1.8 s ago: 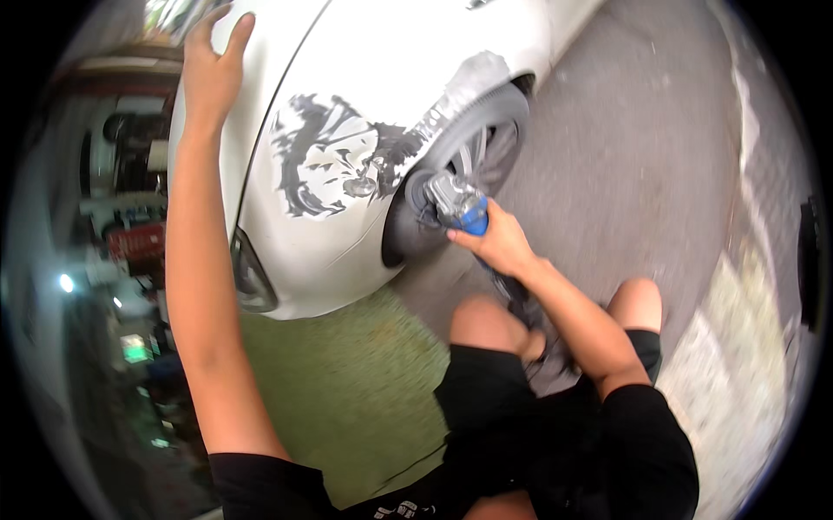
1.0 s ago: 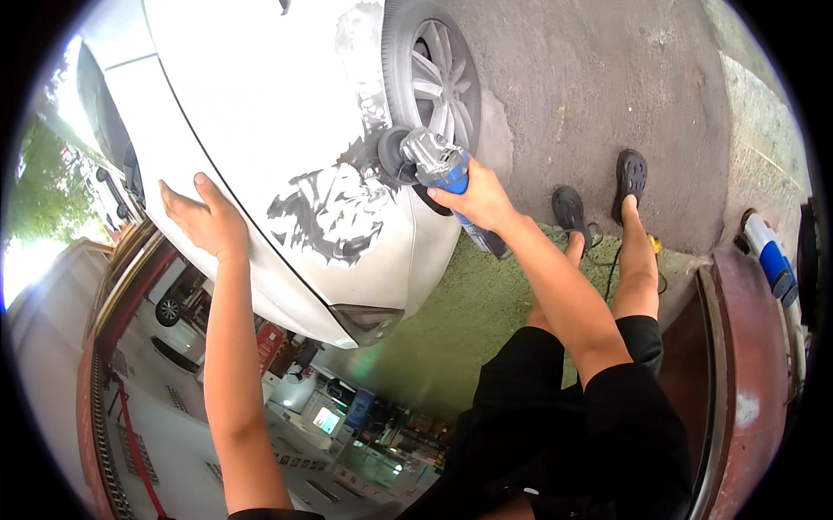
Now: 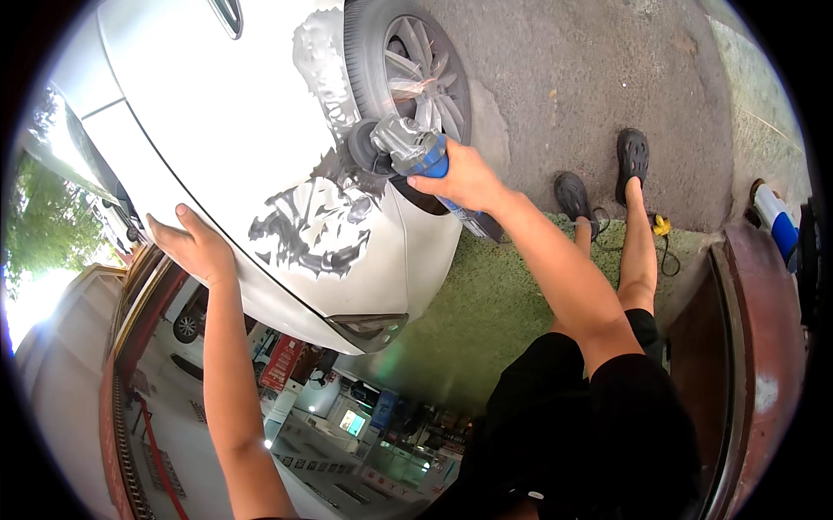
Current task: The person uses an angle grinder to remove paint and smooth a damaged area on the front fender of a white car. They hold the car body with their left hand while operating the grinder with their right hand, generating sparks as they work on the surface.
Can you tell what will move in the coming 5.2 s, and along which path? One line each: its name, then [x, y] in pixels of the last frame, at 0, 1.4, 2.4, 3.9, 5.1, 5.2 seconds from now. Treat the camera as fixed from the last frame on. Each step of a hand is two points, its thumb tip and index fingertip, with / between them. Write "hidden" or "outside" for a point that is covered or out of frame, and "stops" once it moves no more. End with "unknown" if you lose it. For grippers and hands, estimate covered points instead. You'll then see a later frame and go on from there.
blue and silver angle grinder: [426, 155] [422, 144] [432, 190] [426, 181] [432, 189] [435, 185]
right hand: [412, 183]/[426, 151] [411, 172]/[423, 141] [422, 216]/[433, 179] [417, 210]/[423, 177] [425, 217]/[431, 186] [426, 212]/[433, 182]

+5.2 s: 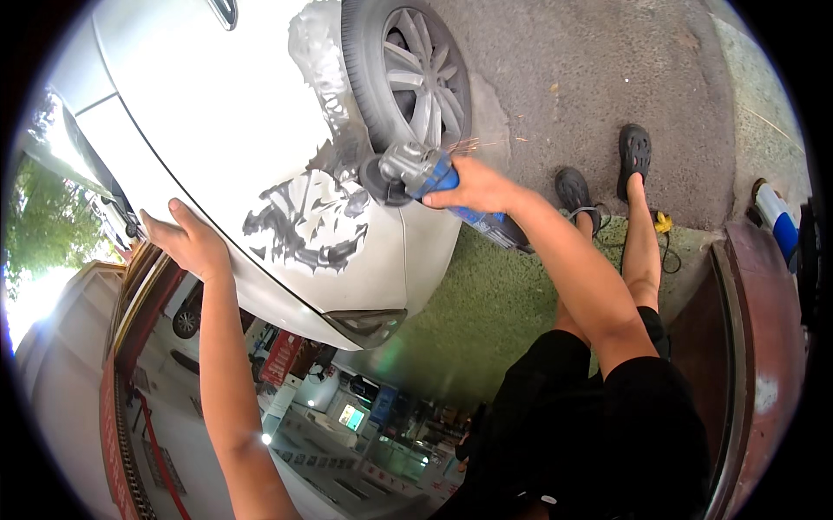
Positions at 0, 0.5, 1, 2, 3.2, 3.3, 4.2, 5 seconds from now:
blue and silver angle grinder: [435, 175] [430, 183] [426, 174] [416, 166] [428, 167] [438, 181] [438, 205] [423, 220]
right hand: [425, 203]/[433, 173] [424, 210]/[426, 179] [422, 206]/[427, 177] [422, 203]/[419, 159] [435, 201]/[434, 156] [443, 213]/[445, 170] [438, 232]/[447, 188] [419, 252]/[434, 205]

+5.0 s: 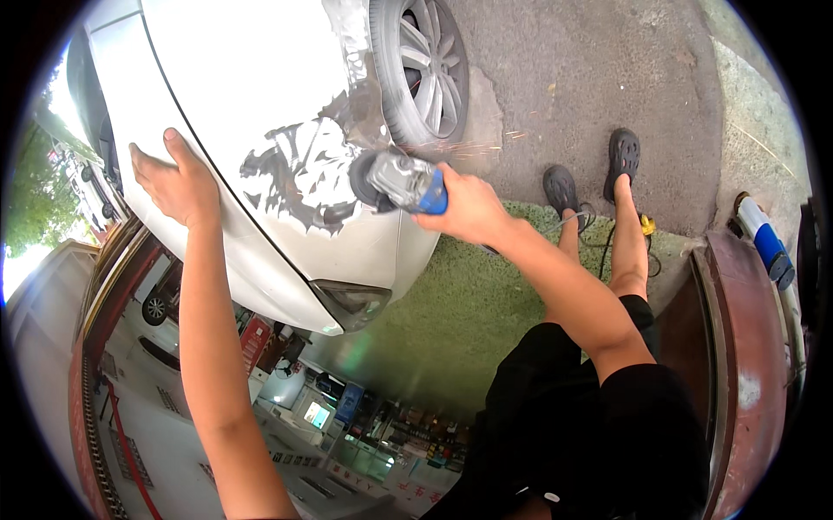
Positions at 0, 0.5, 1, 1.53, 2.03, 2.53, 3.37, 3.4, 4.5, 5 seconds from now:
blue and silver angle grinder: [424, 188] [448, 189] [442, 174] [447, 166] [444, 155] [447, 165] [444, 158] [443, 155] [427, 195] [429, 215]
right hand: [419, 220]/[436, 176] [438, 216]/[448, 180] [430, 202]/[437, 166] [433, 189]/[442, 157] [434, 178]/[438, 158] [434, 178]/[439, 176] [431, 177]/[438, 164] [430, 176]/[436, 163] [422, 224]/[440, 180] [414, 239]/[436, 199]

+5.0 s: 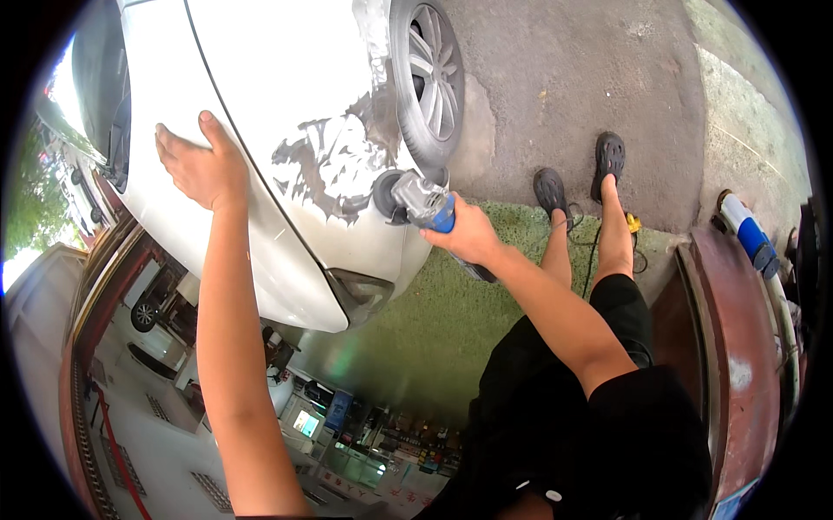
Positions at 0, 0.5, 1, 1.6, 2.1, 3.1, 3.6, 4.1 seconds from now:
blue and silver angle grinder: [435, 211] [426, 217] [425, 200] [417, 229] [422, 197] [435, 186] [419, 180] [405, 164]
right hand: [421, 232]/[440, 197] [410, 243]/[429, 207] [408, 226]/[432, 195] [404, 249]/[422, 212] [410, 226]/[439, 193] [423, 211]/[437, 169] [408, 207]/[432, 174] [393, 194]/[423, 154]

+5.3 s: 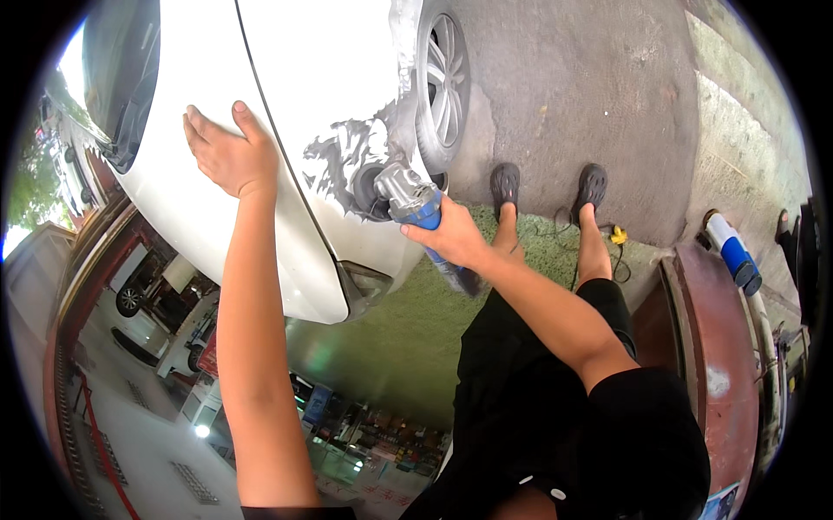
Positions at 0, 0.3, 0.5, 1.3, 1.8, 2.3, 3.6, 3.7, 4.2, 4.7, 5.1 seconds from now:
blue and silver angle grinder: [419, 209] [401, 207] [396, 200] [409, 201] [417, 197] [423, 203] [417, 194] [417, 195] [429, 212] [432, 207] [441, 200]
right hand: [403, 227]/[421, 197] [386, 216]/[389, 219] [382, 204]/[379, 212] [395, 206]/[391, 216] [403, 210]/[408, 211] [409, 218]/[423, 211] [399, 216]/[418, 187] [401, 221]/[419, 187] [416, 238]/[430, 199] [419, 234]/[439, 198] [433, 228]/[451, 192]

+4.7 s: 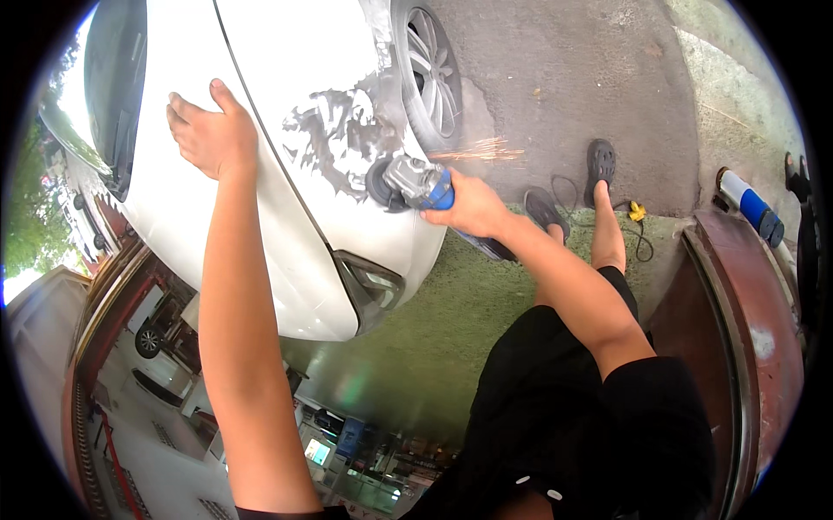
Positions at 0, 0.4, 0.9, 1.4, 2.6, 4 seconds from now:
blue and silver angle grinder: [433, 187] [442, 178] [428, 171] [434, 175] [442, 184] [418, 178]
right hand: [422, 216]/[441, 178] [437, 207]/[452, 170] [427, 203]/[443, 162] [436, 204]/[450, 166] [444, 210]/[456, 174] [418, 209]/[424, 163]

